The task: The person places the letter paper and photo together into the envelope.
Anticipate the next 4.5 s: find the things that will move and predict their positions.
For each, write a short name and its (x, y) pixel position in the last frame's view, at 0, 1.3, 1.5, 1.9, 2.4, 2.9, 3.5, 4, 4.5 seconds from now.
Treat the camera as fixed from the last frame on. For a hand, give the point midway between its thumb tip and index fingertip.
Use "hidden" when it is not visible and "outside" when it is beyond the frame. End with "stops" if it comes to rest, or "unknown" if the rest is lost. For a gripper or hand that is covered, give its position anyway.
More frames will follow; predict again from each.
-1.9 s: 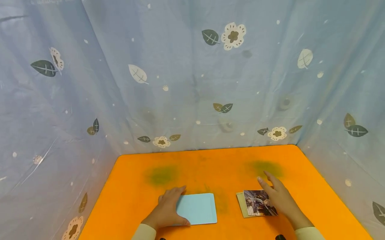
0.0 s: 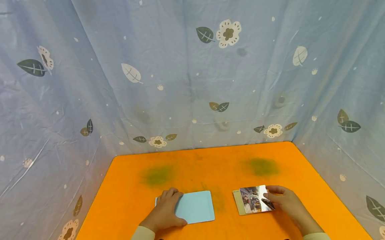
dark printed photo: (256, 199) (250, 203) (245, 202) (237, 200) (232, 199) (228, 201) (225, 205) (225, 203) (221, 205)
right hand: (266, 190) (261, 194) (257, 194) (249, 192) (244, 193) (239, 196) (235, 199) (235, 198) (232, 198)

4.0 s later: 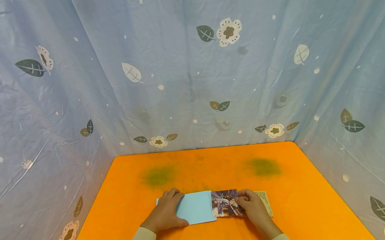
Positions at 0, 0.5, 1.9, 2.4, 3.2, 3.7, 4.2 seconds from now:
dark printed photo: (226, 203) (222, 205) (217, 207) (213, 208) stops
right hand: (236, 198) (233, 199) (231, 206) (226, 207) (220, 208) (218, 209) (215, 209)

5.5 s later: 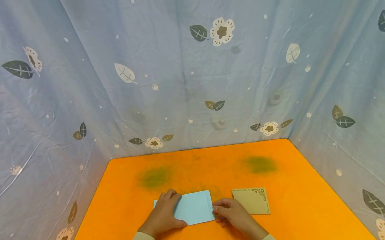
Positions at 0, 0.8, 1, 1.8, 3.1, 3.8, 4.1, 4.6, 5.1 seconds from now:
tan letter paper with ornate border: (251, 201) (251, 201) (251, 201) (251, 201) (249, 203) (247, 206) (248, 202) (244, 200) (241, 199)
right hand: (214, 208) (229, 200) (235, 198) (254, 190) (264, 192) (260, 198) (261, 193) (259, 196) (257, 195)

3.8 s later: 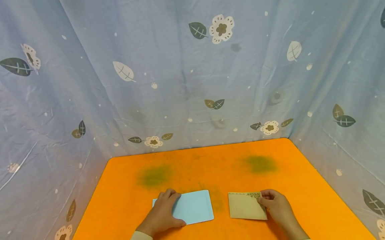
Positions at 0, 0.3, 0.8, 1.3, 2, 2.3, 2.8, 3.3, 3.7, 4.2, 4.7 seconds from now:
tan letter paper with ornate border: (247, 205) (247, 202) (243, 200) (241, 198) (235, 197) (231, 197) (227, 199) (225, 200) (224, 201) (222, 205) (221, 205)
right hand: (260, 197) (261, 192) (258, 195) (256, 195) (252, 194) (249, 195) (244, 196) (242, 197) (240, 198) (236, 202) (235, 201)

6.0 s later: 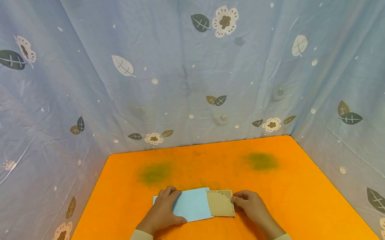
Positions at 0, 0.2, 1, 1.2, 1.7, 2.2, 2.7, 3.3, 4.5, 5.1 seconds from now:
tan letter paper with ornate border: (219, 203) (219, 203) (218, 202) (217, 202) (216, 203) (214, 203) (212, 203) (210, 203) hidden hidden
right hand: (233, 198) (233, 201) (231, 198) (231, 198) (227, 199) (223, 200) (218, 201) (215, 201) (210, 200) (211, 196)

